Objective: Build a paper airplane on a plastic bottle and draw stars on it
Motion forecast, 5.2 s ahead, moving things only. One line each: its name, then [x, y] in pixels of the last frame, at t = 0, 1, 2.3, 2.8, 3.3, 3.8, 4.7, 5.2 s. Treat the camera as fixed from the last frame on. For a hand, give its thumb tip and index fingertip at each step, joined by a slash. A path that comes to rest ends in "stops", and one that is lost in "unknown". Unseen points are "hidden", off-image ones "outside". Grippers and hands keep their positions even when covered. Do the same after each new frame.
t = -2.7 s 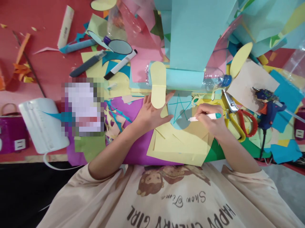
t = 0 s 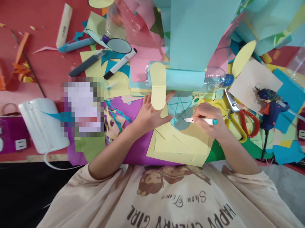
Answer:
white marker with teal tip: [201, 120] [208, 119] [198, 108] [196, 113] [198, 109] [197, 113] [200, 112] [200, 110]
right hand: [194, 117]/[199, 125] [201, 116]/[209, 124] [186, 106]/[188, 109] [185, 113]/[188, 117] [187, 106]/[188, 109] [186, 112]/[189, 116] [189, 108]/[183, 107] [186, 106]/[185, 108]

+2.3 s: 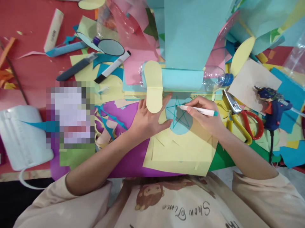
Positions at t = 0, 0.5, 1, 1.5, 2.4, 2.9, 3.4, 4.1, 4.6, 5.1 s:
right hand: [186, 108]/[188, 111] [185, 116]/[188, 120] [187, 108]/[188, 112] [185, 114]/[189, 119] [188, 111]/[182, 109] [186, 109]/[185, 111] [183, 111]/[184, 115] [184, 114]/[186, 119] [185, 108]/[186, 110] [184, 113]/[186, 116]

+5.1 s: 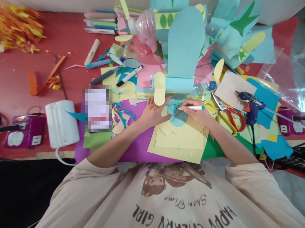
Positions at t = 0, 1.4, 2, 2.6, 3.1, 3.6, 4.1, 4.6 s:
right hand: [180, 108]/[182, 111] [181, 109]/[182, 113] [181, 106]/[182, 109] [180, 111]/[183, 116] [180, 110]/[182, 113] [182, 103]/[183, 104] [181, 107]/[183, 111] [184, 103]/[185, 106]

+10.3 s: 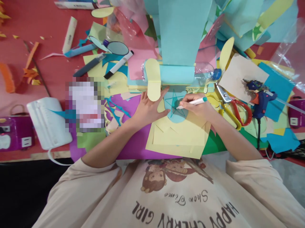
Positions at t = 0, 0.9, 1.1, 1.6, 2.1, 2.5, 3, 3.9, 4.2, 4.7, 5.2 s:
white marker with teal tip: [193, 103] [192, 96] [194, 95] [194, 95] [192, 97] [192, 97] [192, 98] [190, 100] [201, 95] [199, 97] [198, 107]
left hand: [168, 108]/[168, 89] [167, 109]/[168, 88] [168, 109]/[168, 89] [168, 108]/[168, 89] [168, 109]/[168, 89] [167, 109]/[167, 89] [168, 109]/[168, 89] [168, 109]/[168, 89] [160, 101]/[164, 95] [118, 87]/[118, 87] [166, 109]/[167, 107]
right hand: [178, 103]/[182, 108] [177, 99]/[188, 104] [178, 95]/[187, 102] [178, 95]/[187, 102] [178, 99]/[188, 104] [177, 99]/[188, 104] [177, 98]/[186, 104] [173, 102]/[184, 107] [182, 89]/[186, 97] [190, 92]/[187, 94] [199, 102]/[189, 105]

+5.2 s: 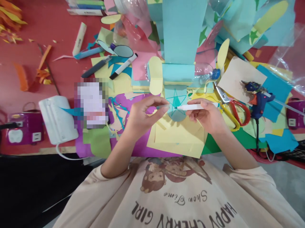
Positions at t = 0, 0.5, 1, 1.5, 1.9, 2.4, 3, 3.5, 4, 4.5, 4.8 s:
white marker with teal tip: [197, 106] [196, 122] [198, 121] [235, 62] stops
light blue marker: [89, 53] [89, 53] [89, 53] [89, 53] [96, 48] [103, 87] [190, 131] [193, 125] [198, 107] [189, 108] [188, 110]
clear marker cap: [164, 106] [180, 122] [178, 124] hidden hidden hidden hidden hidden hidden hidden hidden
left hand: [167, 107]/[167, 105] [179, 123]/[179, 122] [174, 125]/[177, 120] [104, 71]/[99, 61] [112, 48]/[92, 49] [101, 89]/[95, 79] [177, 133]/[180, 131] [176, 133]/[176, 122] [166, 112]/[171, 99] stops
right hand: [198, 101]/[189, 104] [190, 121]/[190, 122] [197, 117]/[196, 120] [224, 93]/[241, 63] [216, 109]/[224, 87] [199, 119]/[192, 115] [182, 131]/[181, 133] [189, 125]/[188, 128] [187, 106]/[185, 105] [179, 109]/[179, 110] [178, 111]/[180, 114]

